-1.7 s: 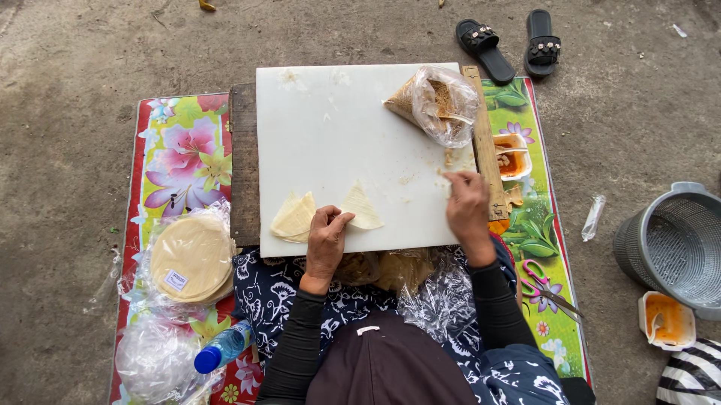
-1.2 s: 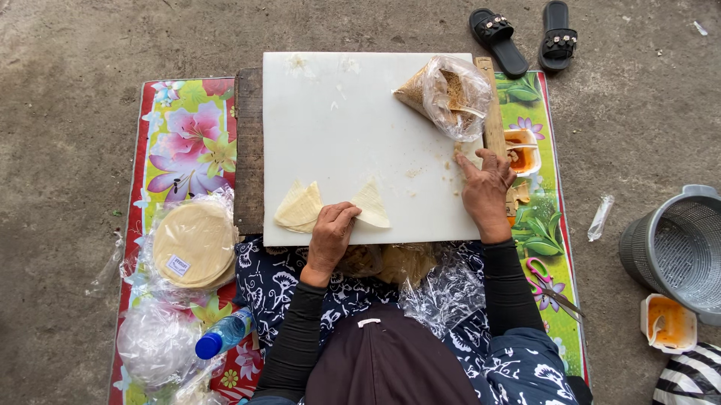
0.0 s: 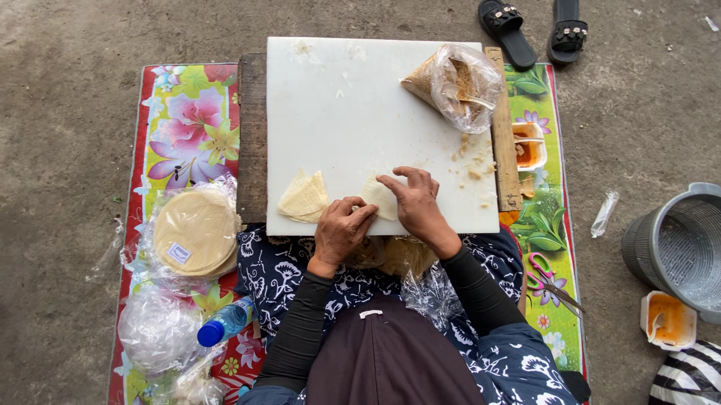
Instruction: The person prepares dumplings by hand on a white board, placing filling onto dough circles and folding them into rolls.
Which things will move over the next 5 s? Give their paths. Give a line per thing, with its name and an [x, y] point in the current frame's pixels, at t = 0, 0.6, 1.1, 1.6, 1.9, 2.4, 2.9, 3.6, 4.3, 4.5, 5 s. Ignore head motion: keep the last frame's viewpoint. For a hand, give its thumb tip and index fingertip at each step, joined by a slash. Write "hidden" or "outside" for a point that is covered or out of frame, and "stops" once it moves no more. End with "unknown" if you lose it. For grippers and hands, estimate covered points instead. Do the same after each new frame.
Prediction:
small plastic spoon: [475, 100] [475, 100] [475, 103] [474, 106] [487, 107] [421, 171] [394, 208] [504, 102] [474, 112] stops
right hand: [405, 194]/[382, 180] [396, 182]/[378, 163] [488, 113]/[492, 104] [482, 109]/[482, 111] [501, 109]/[498, 108] [446, 175]/[442, 171] [417, 211]/[415, 207] [522, 118]/[524, 118] [400, 226]/[403, 216] [401, 223]/[402, 216] [389, 216]/[386, 209]

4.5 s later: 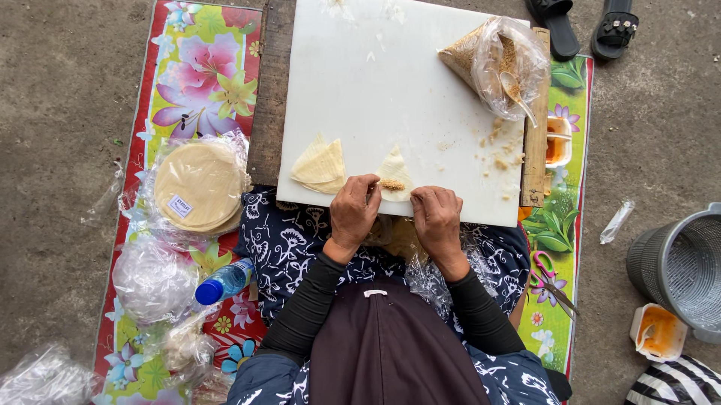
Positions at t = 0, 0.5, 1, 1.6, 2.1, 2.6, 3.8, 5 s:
triangular dough wrapper: [394, 178] [392, 174] [392, 169] stops
left hand: [381, 186]/[375, 178] [384, 187]/[381, 175] [386, 189]/[384, 180] [385, 191]/[386, 180] [381, 195]/[388, 184] [383, 200]/[384, 187] [383, 175]/[383, 164] [383, 180]/[379, 174]
right hand: [412, 200]/[414, 193] [401, 191]/[400, 184] [395, 192]/[395, 184] [394, 193]/[395, 183] [393, 194]/[399, 179] [397, 195]/[396, 185] [396, 178]/[396, 173] [390, 178]/[390, 170]

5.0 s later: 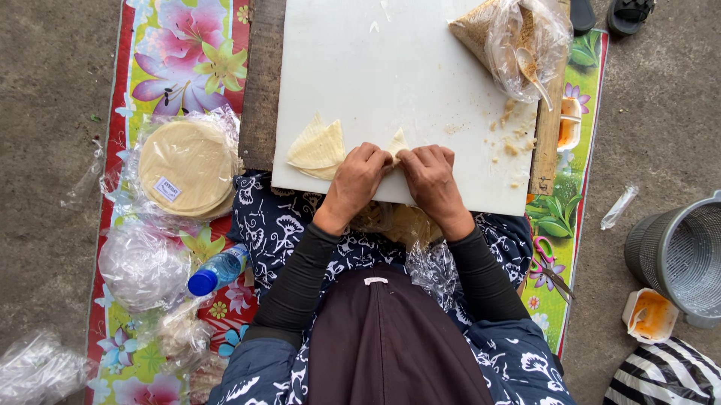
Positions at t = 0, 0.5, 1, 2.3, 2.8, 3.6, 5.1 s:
triangular dough wrapper: [398, 149] [396, 146] [396, 143] [392, 131] hidden hidden hidden
triangular dough wrapper: hidden hidden hidden hidden hidden [333, 137] [393, 152]
left hand: [391, 164]/[387, 158] [392, 159]/[386, 151] [389, 154]/[386, 148] [318, 157]/[319, 151] [305, 156]/[296, 144] [294, 144]/[291, 135] [374, 151]/[370, 146]
right hand: [399, 163]/[400, 154] [395, 158]/[397, 154] [400, 156]/[398, 148] [394, 138]/[398, 132] [357, 226]/[358, 210] [348, 134]/[345, 131] [523, 138]/[510, 140]

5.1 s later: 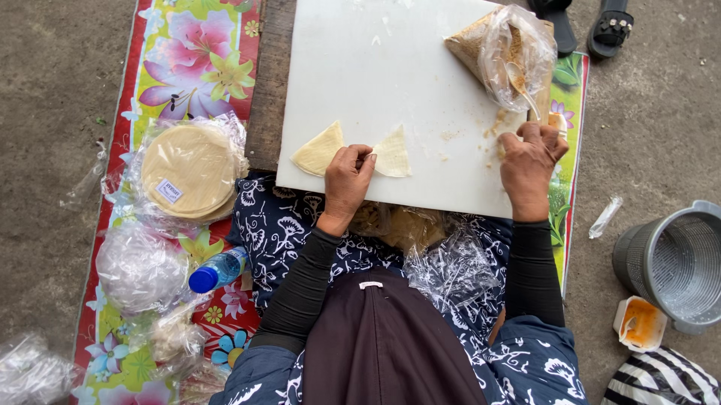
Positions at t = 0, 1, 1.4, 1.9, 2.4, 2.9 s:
small plastic spoon: [522, 87] [522, 87] [518, 82] [521, 83] [524, 62] [535, 68]
right hand: [513, 145]/[501, 146] [430, 142]/[406, 117] [516, 100]/[518, 83] [523, 101]/[533, 91] [537, 71]/[534, 70] [548, 78]/[548, 76]

